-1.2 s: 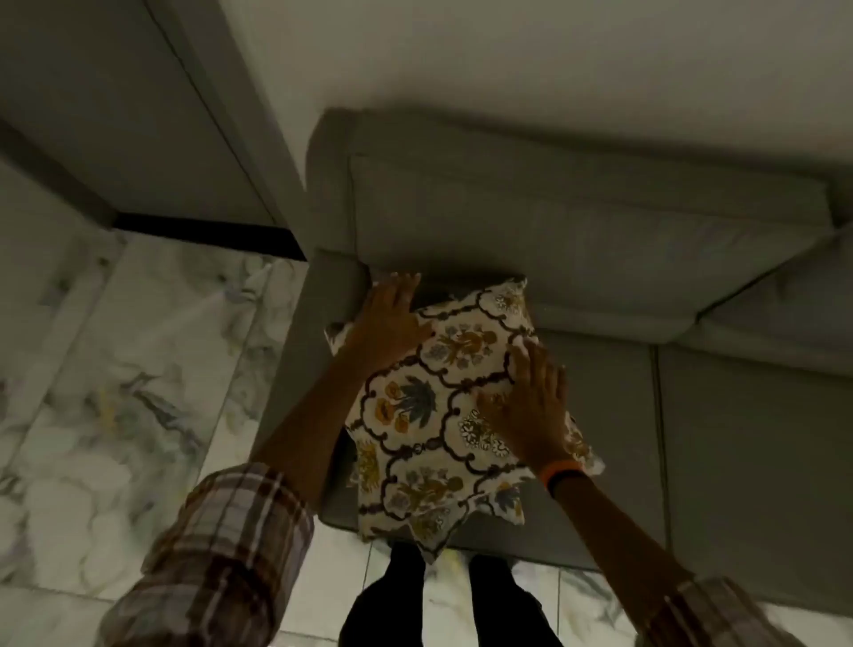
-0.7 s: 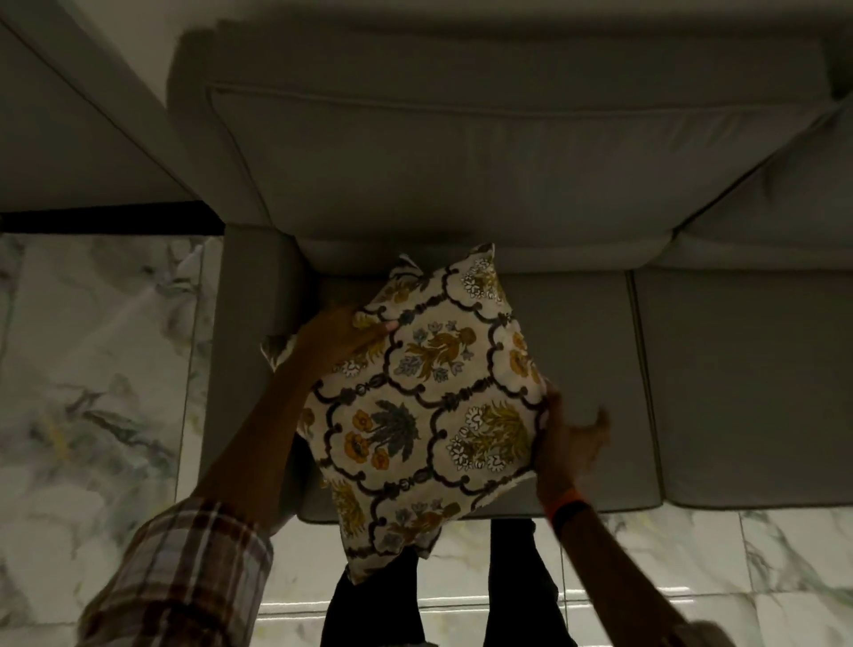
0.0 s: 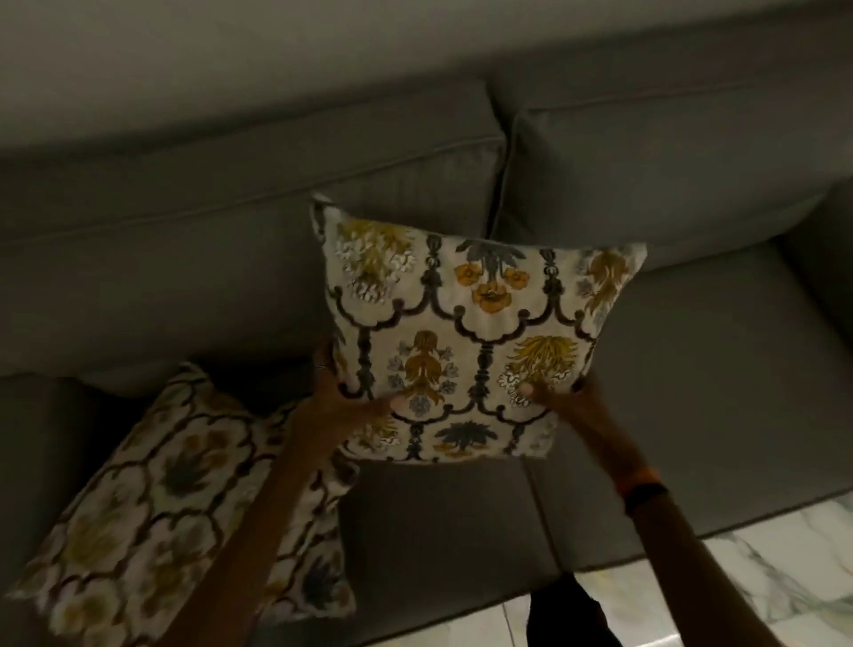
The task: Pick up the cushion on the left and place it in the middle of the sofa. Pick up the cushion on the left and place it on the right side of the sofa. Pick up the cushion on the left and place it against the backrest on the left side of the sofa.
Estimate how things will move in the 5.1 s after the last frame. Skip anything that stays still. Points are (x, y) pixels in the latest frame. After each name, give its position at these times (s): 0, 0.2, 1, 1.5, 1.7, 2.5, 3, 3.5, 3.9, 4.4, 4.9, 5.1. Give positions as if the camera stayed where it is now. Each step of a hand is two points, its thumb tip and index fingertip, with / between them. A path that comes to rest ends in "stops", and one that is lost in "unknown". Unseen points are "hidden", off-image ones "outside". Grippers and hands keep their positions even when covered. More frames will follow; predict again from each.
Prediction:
floral patterned cushion: (467, 340) (491, 303) (460, 331) stops
floral patterned cushion: (167, 514) (167, 514) (167, 514) (233, 519) (250, 476) (591, 368) (764, 249) (756, 255) (756, 255) hidden hidden hidden
floral patterned cushion: (317, 571) (317, 571) (317, 571) (317, 571) (317, 571) (317, 571) (317, 571) (317, 571) (317, 571) (135, 552) outside outside
left hand: (403, 402)/(332, 342) (463, 369)/(404, 317) (302, 443)/(255, 404) (115, 485)/(116, 472) (99, 502)/(103, 463) (616, 425)/(581, 368) (785, 283)/(782, 230) (727, 318)/(684, 276) (531, 439)/(508, 397) (171, 536)/(110, 532) (113, 506)/(67, 469) (107, 462)/(67, 428)
right hand: (516, 388)/(538, 341) (553, 339)/(573, 287) (364, 446)/(379, 419) (207, 545)/(273, 500) (241, 498)/(261, 452) (710, 377)/(713, 332) outside (764, 317)/(791, 315) (539, 429)/(554, 405) (254, 521)/(312, 477) (206, 482)/(249, 425) (197, 442)/(229, 390)

